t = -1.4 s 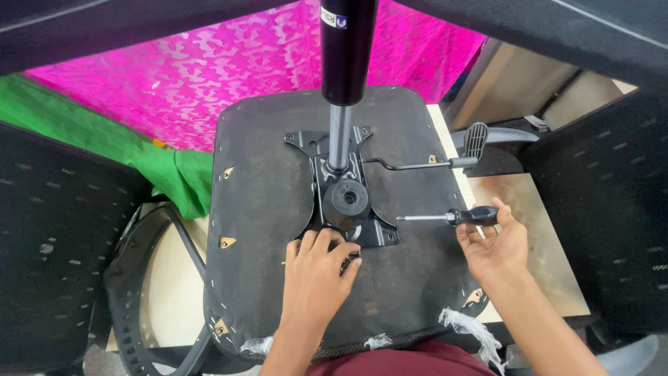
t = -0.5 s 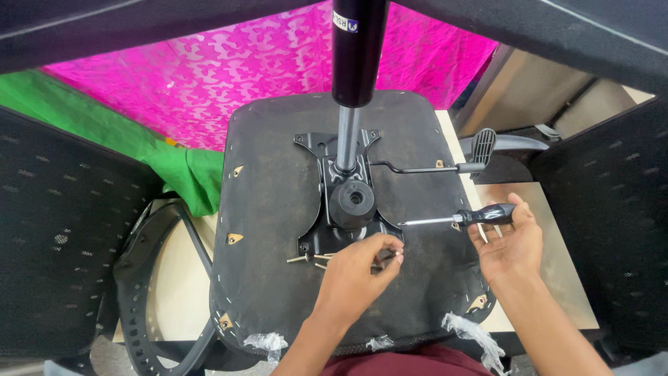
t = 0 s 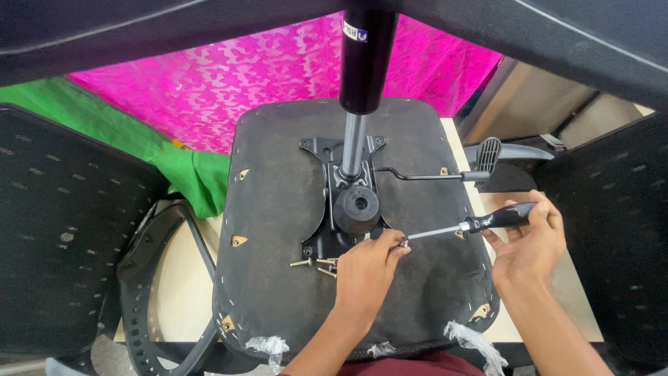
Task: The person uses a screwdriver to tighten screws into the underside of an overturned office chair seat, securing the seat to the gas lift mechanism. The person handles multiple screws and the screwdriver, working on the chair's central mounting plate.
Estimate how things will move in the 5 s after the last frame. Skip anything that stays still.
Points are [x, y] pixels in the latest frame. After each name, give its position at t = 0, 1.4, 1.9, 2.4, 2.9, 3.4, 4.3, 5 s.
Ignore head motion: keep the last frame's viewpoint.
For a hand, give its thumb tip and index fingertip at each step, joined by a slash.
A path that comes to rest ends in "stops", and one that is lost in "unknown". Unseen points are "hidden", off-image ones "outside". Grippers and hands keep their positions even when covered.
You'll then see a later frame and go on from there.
black-handled screwdriver: [473, 225] [442, 217] [439, 219] [430, 217] [428, 217] [427, 217] [427, 221] [425, 222]
left hand: [407, 247]/[398, 242] [407, 244]/[400, 235] [407, 245]/[403, 235] [404, 244]/[401, 235] [405, 246]/[403, 237] [412, 243]/[402, 226] [438, 230]/[427, 202] [439, 228]/[419, 199]
right hand: [546, 204]/[533, 197] [479, 183]/[482, 170] [470, 186]/[472, 170] [436, 193]/[450, 167] [458, 197]/[447, 169] [439, 190]/[442, 174] [427, 200]/[432, 181] [421, 200]/[435, 180]

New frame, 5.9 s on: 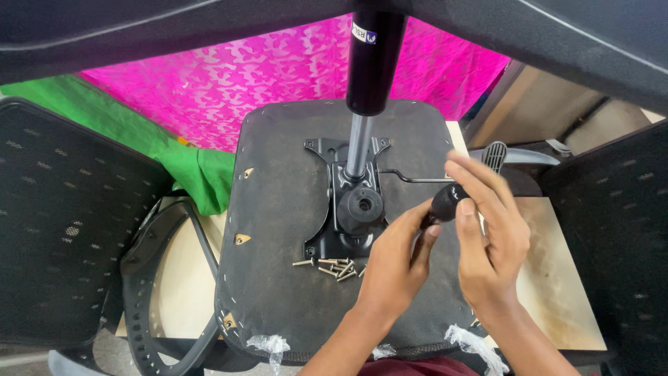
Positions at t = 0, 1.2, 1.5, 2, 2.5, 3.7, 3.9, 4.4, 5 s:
black-handled screwdriver: [432, 217] [425, 223] [432, 217] [424, 225] [423, 222] [420, 223] [421, 223] stops
left hand: [441, 228]/[436, 198] [436, 235]/[415, 191] [437, 231]/[432, 193] [444, 241]/[421, 189] [437, 226]/[423, 204] [438, 236]/[414, 189] [436, 229]/[426, 203] [437, 232]/[415, 190] [433, 226]/[427, 204]
right hand: [463, 208]/[455, 179] [446, 204]/[441, 184] [454, 211]/[444, 188] [422, 203]/[431, 178] [444, 208]/[438, 181] [431, 198]/[435, 173] [433, 204]/[430, 180] [446, 201]/[440, 180] [452, 207]/[442, 181]

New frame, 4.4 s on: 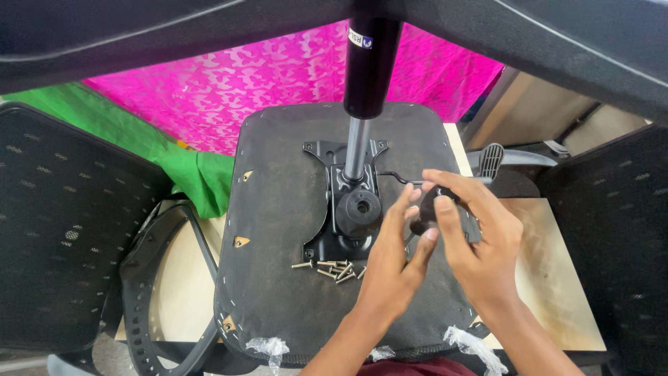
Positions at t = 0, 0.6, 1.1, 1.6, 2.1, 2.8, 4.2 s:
left hand: [433, 233]/[411, 191] [430, 227]/[423, 205] [438, 241]/[412, 200] [429, 230]/[420, 212] [432, 232]/[413, 195] [430, 230]/[413, 192] [426, 228]/[418, 206]
right hand: [442, 202]/[435, 181] [447, 208]/[437, 182] [426, 202]/[434, 178] [428, 206]/[430, 178] [436, 204]/[433, 183] [436, 202]/[431, 181] [422, 211]/[431, 187]

